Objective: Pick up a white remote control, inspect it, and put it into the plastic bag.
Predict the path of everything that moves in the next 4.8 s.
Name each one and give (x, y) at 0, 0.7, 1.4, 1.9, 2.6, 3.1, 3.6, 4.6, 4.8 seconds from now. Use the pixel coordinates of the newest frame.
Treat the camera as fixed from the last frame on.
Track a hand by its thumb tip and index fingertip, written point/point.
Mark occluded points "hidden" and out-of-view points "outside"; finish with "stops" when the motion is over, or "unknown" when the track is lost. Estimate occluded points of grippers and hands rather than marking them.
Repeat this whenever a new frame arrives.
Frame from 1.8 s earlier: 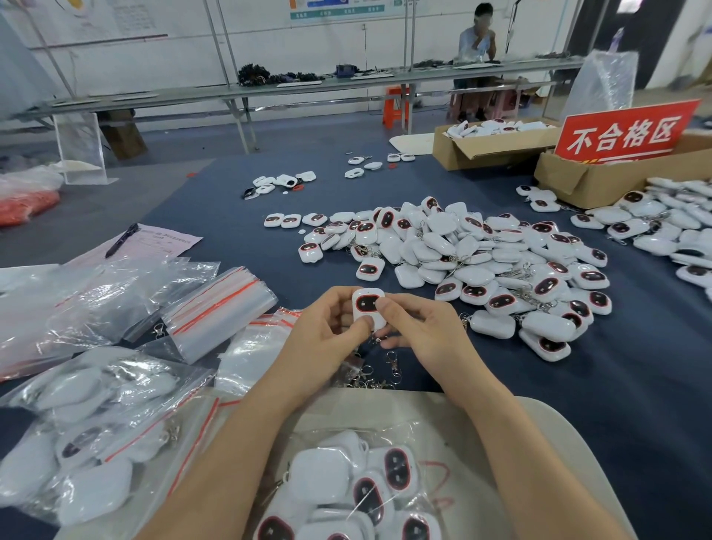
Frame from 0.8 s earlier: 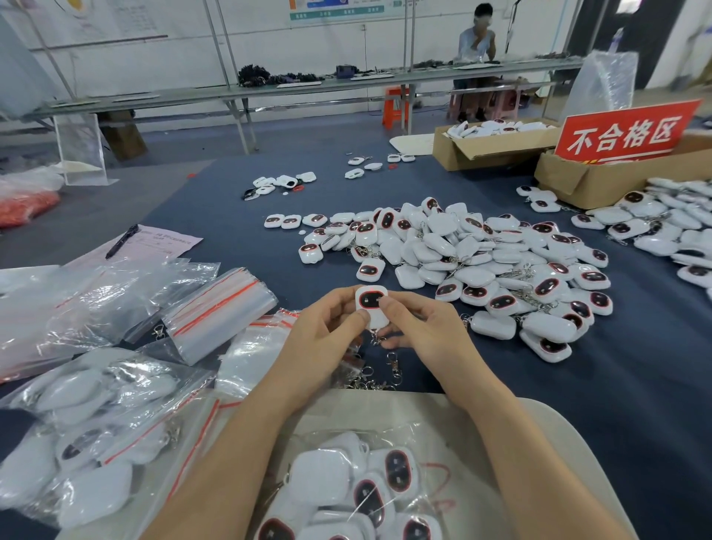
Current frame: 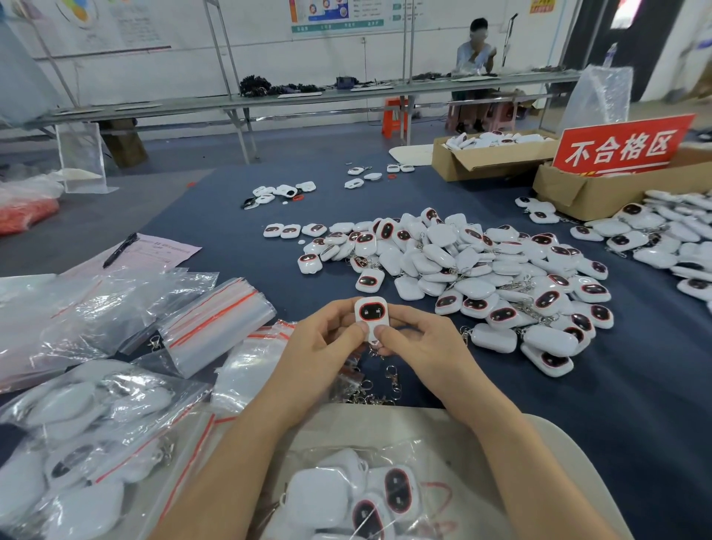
white remote with dark oval face: (372, 317) (372, 316) (367, 316) (470, 106) (532, 148) stops
white remote with dark oval face: (369, 281) (369, 281) (369, 281) (369, 281) (369, 281) (369, 281) (372, 278) (361, 323) (363, 325)
left hand: (365, 325)/(376, 302) (364, 326)/(377, 303) (364, 323)/(378, 302) (468, 105)/(472, 106) (378, 301)/(375, 281) (376, 295)/(363, 284) (374, 283)/(369, 276) (352, 313)/(365, 313) (353, 314)/(366, 313)
right hand: (374, 327)/(364, 307) (375, 328)/(366, 314) (377, 320)/(369, 307) (523, 241)/(508, 227) (420, 295)/(404, 278) (416, 312)/(397, 300) (418, 309)/(402, 297) (368, 314)/(353, 312) (369, 311)/(355, 307)

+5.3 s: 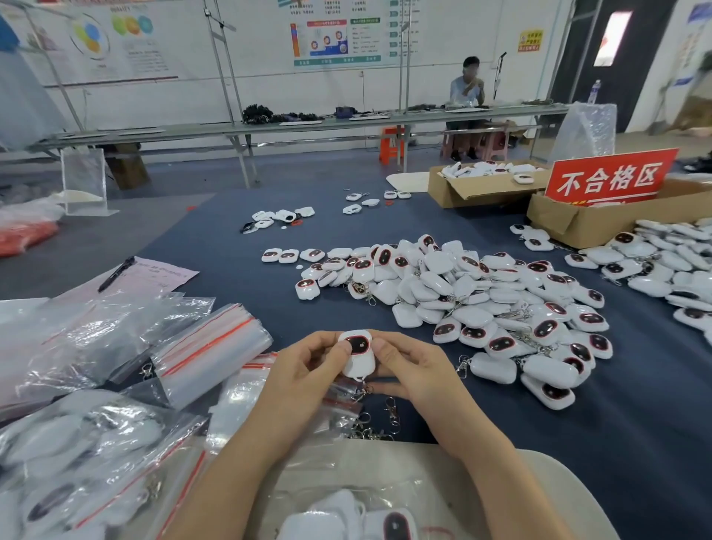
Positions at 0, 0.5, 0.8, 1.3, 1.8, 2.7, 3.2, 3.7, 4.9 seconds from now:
white remote with dark oval face: (357, 353) (356, 354) (357, 353) (362, 355) (360, 348) (359, 349) (336, 322) (296, 372) outside
clear zip bag of remotes: (347, 512) (347, 512) (347, 512) (347, 512) (347, 512) (347, 512) (347, 512) (347, 512) outside
left hand: (352, 342)/(361, 345) (351, 344)/(360, 349) (352, 344)/(364, 343) (353, 348)/(365, 344) (362, 360)/(366, 338) (361, 358)/(365, 338) (344, 337)/(332, 322) (294, 387)/(284, 373) outside
right hand: (373, 340)/(354, 334) (372, 344)/(355, 337) (371, 341)/(355, 334) (368, 345)/(358, 338) (371, 342)/(360, 334) (371, 342)/(361, 335) (360, 336)/(349, 320) (318, 379)/(294, 359) (220, 511)/(193, 530)

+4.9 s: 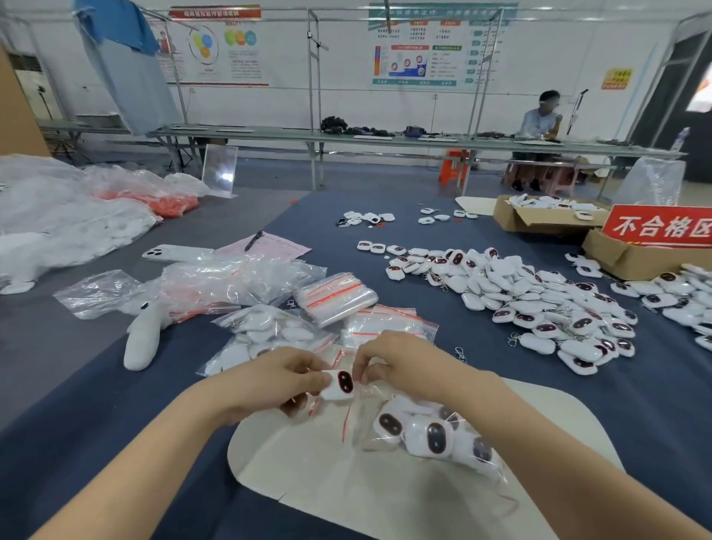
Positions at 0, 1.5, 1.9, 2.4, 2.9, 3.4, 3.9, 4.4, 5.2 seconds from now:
white remote with dark oval face: (337, 384) hidden (329, 369) (366, 386) (380, 403) (376, 404) (369, 404) (365, 402) (358, 400)
clear zip bag of remotes: (423, 429) (425, 430) (422, 423) (419, 418) (418, 421) (412, 419) stops
left hand: (330, 377)/(331, 388) (354, 386)/(336, 413) (328, 340)/(310, 363) (354, 367)/(360, 365) (376, 386)/(359, 407) (368, 398)/(353, 412) (358, 397)/(358, 411) (375, 405)/(357, 405) (372, 320)/(373, 333)
right hand: (367, 371)/(352, 377) (365, 364)/(355, 373) (369, 362)/(362, 369) (359, 360)/(361, 356) (424, 383)/(416, 358) (426, 401)/(430, 391) (432, 408)/(423, 384) (415, 381)/(421, 387) (486, 318)/(473, 316)

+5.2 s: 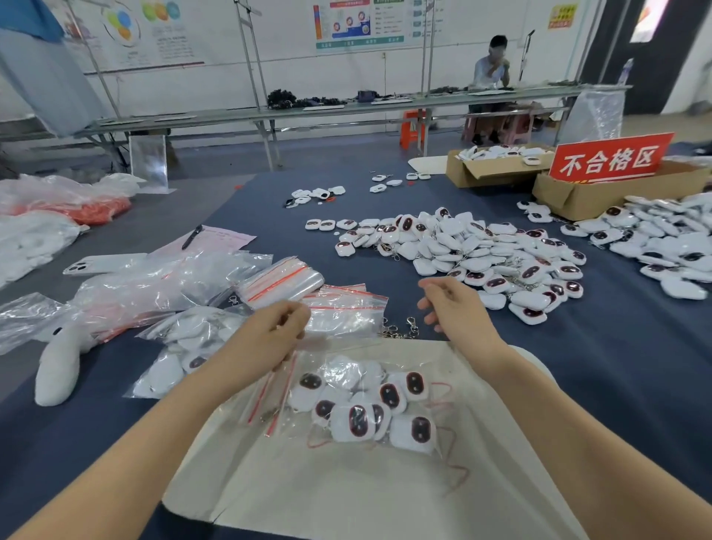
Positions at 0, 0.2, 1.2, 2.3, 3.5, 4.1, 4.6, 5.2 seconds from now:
white remote with dark oval face: (424, 267) (424, 267) (404, 287) (410, 284) (408, 283) (377, 265) (249, 364) (316, 377)
left hand: (306, 306)/(312, 320) (369, 283)/(371, 286) (403, 271)/(412, 276) (403, 276)/(414, 270) (408, 290)/(414, 275) (373, 271)/(384, 265) (233, 361)/(243, 372) (282, 381)/(298, 378)
right hand: (429, 284)/(417, 284) (448, 284)/(436, 276) (416, 273)/(405, 269) (415, 275)/(410, 273) (413, 275)/(408, 276) (403, 259)/(392, 261) (297, 371)/(279, 374) (296, 346)/(287, 352)

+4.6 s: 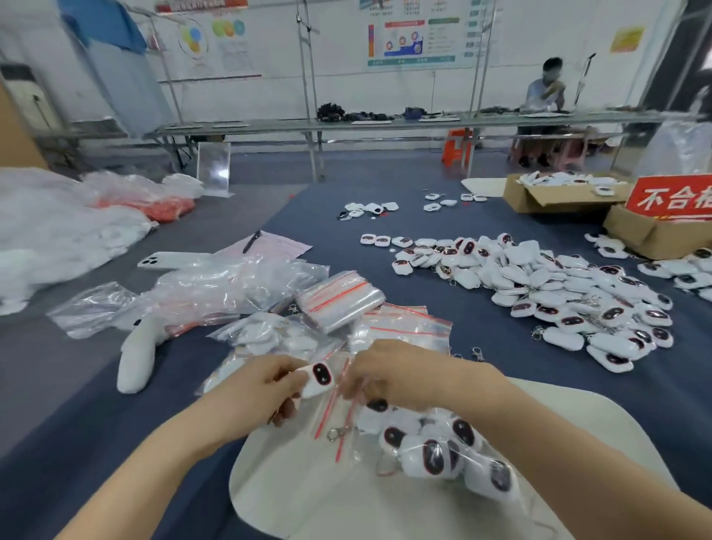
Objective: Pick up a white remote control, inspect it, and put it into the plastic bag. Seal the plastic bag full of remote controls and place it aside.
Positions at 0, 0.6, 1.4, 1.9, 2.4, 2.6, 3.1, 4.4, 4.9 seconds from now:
white remote with dark oval face: (316, 379) (386, 402) (422, 397) hidden hidden hidden hidden hidden hidden
clear zip bag of remotes: (423, 440) (432, 435) (432, 426) (404, 322) (422, 376) (428, 378) (444, 376) (413, 324) (272, 319)
left hand: (303, 374)/(311, 386) (353, 402)/(368, 401) (356, 414)/(345, 430) (364, 281)/(366, 299) (375, 315)/(382, 301) (437, 315)/(429, 285) (472, 292)/(454, 306) (385, 267)/(349, 289) (268, 262)/(253, 263)
right hand: (362, 391)/(342, 392) (367, 367)/(358, 372) (378, 356)/(374, 359) (450, 268)/(437, 268) (464, 291)/(449, 306) (460, 298)/(450, 303) (473, 291)/(456, 291) (462, 230)/(455, 234) (433, 269)/(427, 256)

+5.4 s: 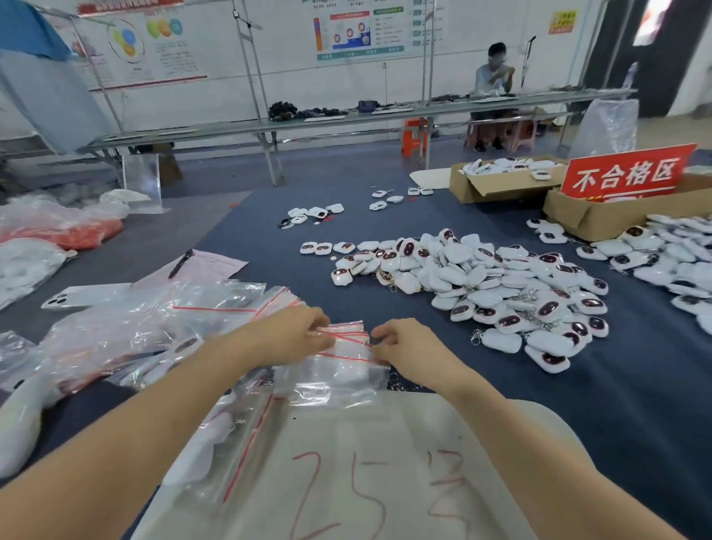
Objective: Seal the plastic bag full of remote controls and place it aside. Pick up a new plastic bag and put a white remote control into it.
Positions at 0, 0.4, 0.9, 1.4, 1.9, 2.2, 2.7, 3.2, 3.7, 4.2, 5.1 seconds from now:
empty clear zip bag with red strip: (332, 373) (346, 305) (420, 464) (446, 471) (516, 493) (495, 470) stops
white remote with dark oval face: (489, 313) (489, 313) (489, 313) (489, 313) (489, 313) (489, 313) (486, 307) (391, 323) (391, 346) (396, 349) (398, 351)
left hand: (330, 334)/(326, 325) (325, 281)/(332, 285) outside/(454, 531) (343, 456)/(408, 436) (463, 457)/(479, 431) (479, 333)/(472, 320) (459, 310)/(457, 311) (373, 318)/(392, 306) (383, 339)/(386, 319) (387, 342)/(395, 327) (399, 354)/(398, 324)
right hand: (371, 347)/(367, 335) (399, 273)/(388, 267) (472, 332)/(463, 339) (460, 420)/(433, 412) (517, 380)/(516, 400) (538, 306)/(519, 295) (547, 307)/(531, 290) (407, 333)/(400, 316) (399, 355)/(402, 341) (402, 350)/(397, 340) (405, 345)/(399, 340)

